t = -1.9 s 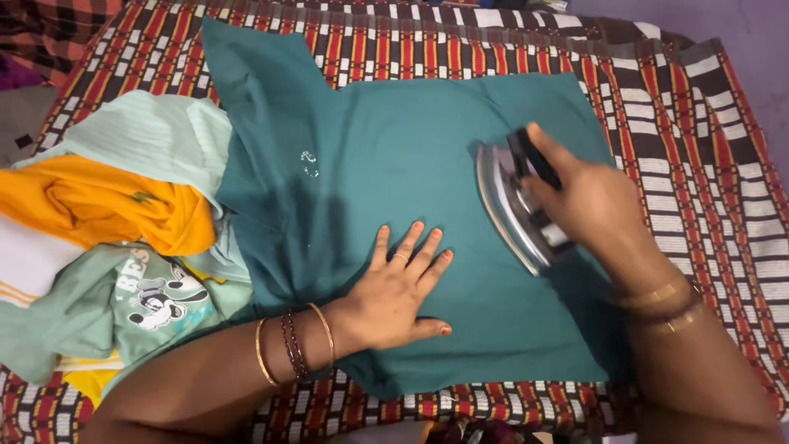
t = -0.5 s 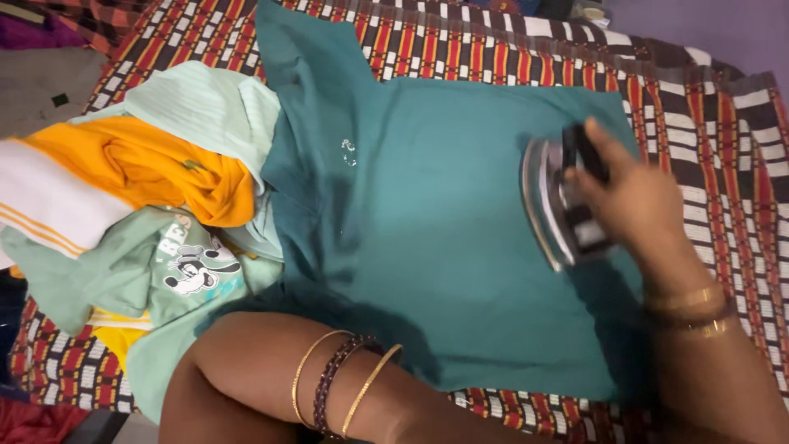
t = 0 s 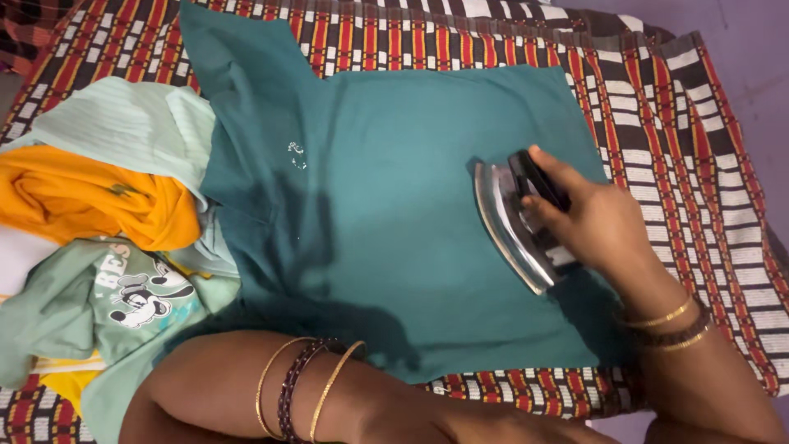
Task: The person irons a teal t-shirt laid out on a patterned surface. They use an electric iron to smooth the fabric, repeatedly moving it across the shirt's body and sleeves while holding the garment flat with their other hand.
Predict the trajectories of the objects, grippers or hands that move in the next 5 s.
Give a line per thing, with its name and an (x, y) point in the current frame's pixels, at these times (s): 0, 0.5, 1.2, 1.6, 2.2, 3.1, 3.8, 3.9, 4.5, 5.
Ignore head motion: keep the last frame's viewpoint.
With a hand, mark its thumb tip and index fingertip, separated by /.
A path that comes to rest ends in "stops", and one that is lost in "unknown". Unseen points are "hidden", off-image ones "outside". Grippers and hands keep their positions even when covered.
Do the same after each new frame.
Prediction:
silver electric iron with black handle: (524, 222) (491, 117) (524, 104) (567, 212) (564, 126) (595, 134) (580, 128) (578, 112) (565, 149) (551, 140)
right hand: (526, 202)/(537, 151) (488, 85)/(503, 36) (537, 62)/(553, 22) (577, 185)/(598, 135) (570, 95)/(592, 46) (610, 102)/(639, 60) (585, 99)/(610, 53) (583, 80)/(610, 35) (567, 134)/(583, 82) (550, 118)/(568, 70)

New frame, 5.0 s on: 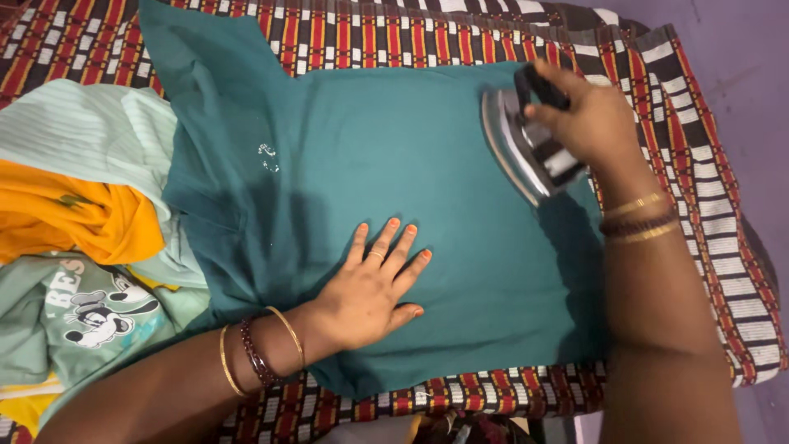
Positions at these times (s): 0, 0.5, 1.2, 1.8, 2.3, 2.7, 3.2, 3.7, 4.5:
silver electric iron with black handle: (530, 137) (518, 114) (505, 188) (493, 119) (518, 240) (474, 164) (453, 128) (457, 236) (387, 135)
left hand: (419, 311)/(424, 252) (422, 313)/(424, 251) (419, 313)/(421, 253) (419, 316)/(417, 252) (419, 318)/(415, 253) (419, 316)/(418, 254) (419, 314)/(410, 256) (415, 309)/(393, 260) (413, 308)/(383, 266)
right hand: (528, 115)/(544, 67) (514, 87)/(538, 38) (506, 169)/(515, 116) (487, 91)/(507, 42) (517, 229)/(525, 171) (472, 147)/(478, 90) (448, 107)/(455, 55) (460, 234)/(435, 185) (373, 115)/(365, 54)

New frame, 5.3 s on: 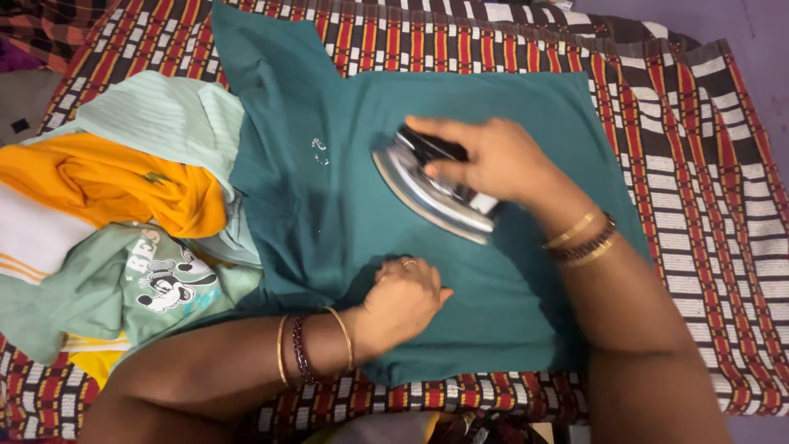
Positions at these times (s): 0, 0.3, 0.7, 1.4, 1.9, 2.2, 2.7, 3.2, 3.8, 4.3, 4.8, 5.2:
silver electric iron with black handle: (434, 185) (408, 137) (456, 145) (561, 200) (600, 198) (602, 135) (638, 162) (664, 222) (655, 144) (730, 125) (767, 145) (760, 173)
left hand: (447, 295)/(414, 278) (441, 300)/(439, 273) (450, 302)/(470, 256) (454, 300)/(454, 245) (450, 295)/(459, 248) (451, 295)/(459, 247) (450, 294)/(453, 242) (449, 291)/(451, 240) (454, 293)/(457, 239) (455, 294)/(458, 240) (453, 293)/(456, 241) (440, 312)/(450, 246)
right hand: (429, 174)/(416, 122) (395, 120)/(387, 63) (448, 120)/(454, 65) (562, 176)/(585, 123) (598, 179)/(624, 131) (599, 108)/(624, 62) (641, 140)/(670, 89) (667, 205)/(698, 158) (662, 119)/(698, 77) (744, 114)/(782, 95) (772, 164)/outside (719, 220)/(734, 230)

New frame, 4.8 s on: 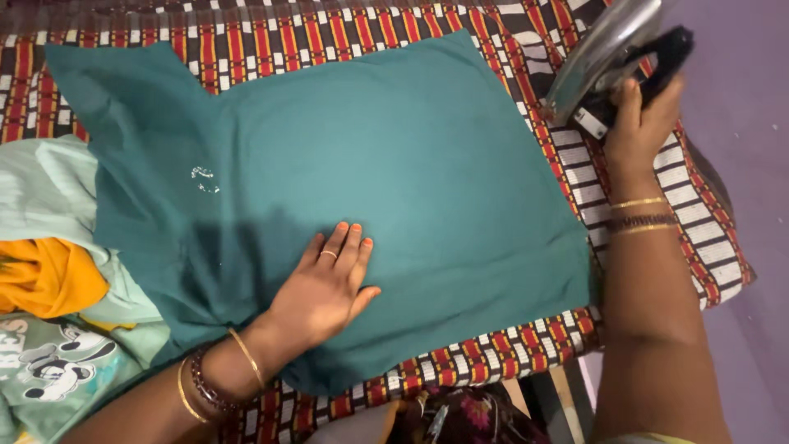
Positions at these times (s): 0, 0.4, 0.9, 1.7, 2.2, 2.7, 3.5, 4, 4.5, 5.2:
silver electric iron with black handle: (613, 68) (614, 94) (590, 129) stops
teal polo t-shirt: (330, 216) (330, 216) (342, 230) (392, 238) (384, 241) (402, 266) (403, 258) (406, 242) (403, 250) (415, 242)
left hand: (376, 292)/(365, 239) (366, 316)/(358, 247) (266, 270)/(272, 252) (323, 305)/(316, 287) (255, 354)/(228, 312) (298, 402)/(260, 394) (244, 129)/(248, 127) (306, 206)/(265, 157) (266, 302)/(256, 291) (273, 231)/(277, 205)
right hand: (629, 82)/(650, 71) (602, 145)/(618, 150) (500, 168)/(513, 133) (612, 179)/(616, 181) (462, 339)/(444, 310) (529, 337)/(516, 316) (474, 140)/(478, 124) (423, 194)/(412, 162) (380, 311)/(362, 298) (357, 63)/(379, 67)

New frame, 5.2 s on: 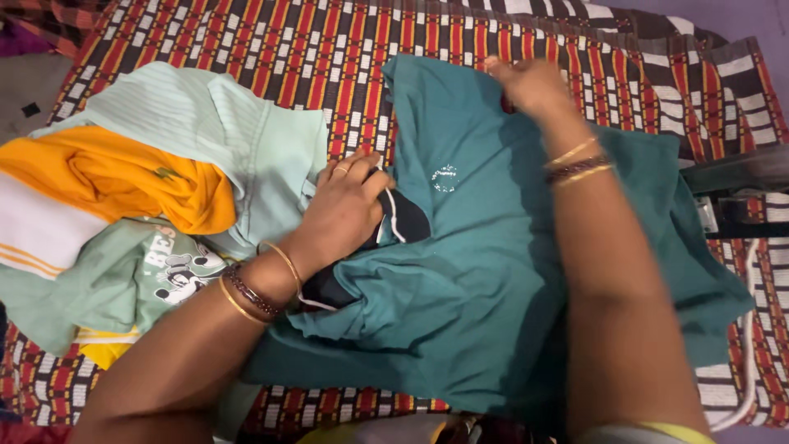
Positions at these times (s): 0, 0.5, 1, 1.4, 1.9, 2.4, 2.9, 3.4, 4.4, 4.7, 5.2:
teal polo t-shirt: (505, 253) (514, 252) (508, 250) (490, 238) (485, 240) (480, 236) (475, 249) (471, 238) stops
left hand: (377, 201)/(389, 179) (399, 255)/(398, 242) (382, 226)/(386, 211) (320, 179)/(325, 124) (301, 184)/(301, 172) (303, 188)/(293, 184) (364, 209)/(344, 212) (287, 200)/(271, 212) (312, 211)/(306, 202) (325, 213)/(320, 179) (309, 188)/(314, 176)
right hand: (491, 67)/(509, 76) (514, 80)/(517, 71) (449, 76)/(464, 64) (427, 115)/(424, 74) (427, 114)/(428, 79) (345, 202)/(348, 163) (367, 177)/(378, 168) (332, 231)/(326, 177) (335, 80)/(336, 76) (332, 80)/(333, 74) (343, 95)/(328, 75)

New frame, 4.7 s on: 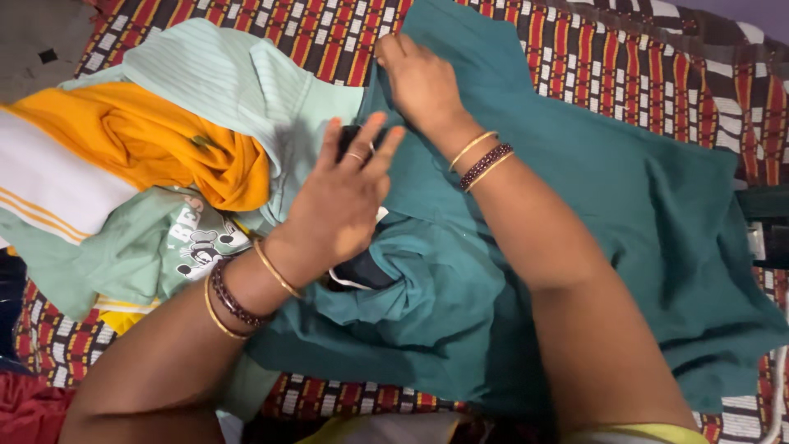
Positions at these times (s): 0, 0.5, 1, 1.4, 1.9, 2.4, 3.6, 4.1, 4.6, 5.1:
silver electric iron with black handle: (767, 224) (767, 224) (767, 224) (767, 224) (767, 224) (767, 224) outside outside (707, 238) (651, 144)
left hand: (372, 201)/(371, 166) (362, 175)/(370, 163) (347, 171)/(345, 162) (382, 193)/(380, 173) (431, 282)/(464, 269) (428, 279)/(445, 281) (471, 324)/(504, 283) (474, 323)/(509, 294) (468, 321)/(497, 297) (467, 322)/(496, 298)
right hand: (386, 62)/(388, 56) (398, 80)/(385, 56) (381, 79)/(369, 50) (489, 167)/(479, 143) (647, 302)/(674, 267) (721, 314)/(711, 293) outside outside (616, 219)/(647, 195) (625, 106)/(665, 103)

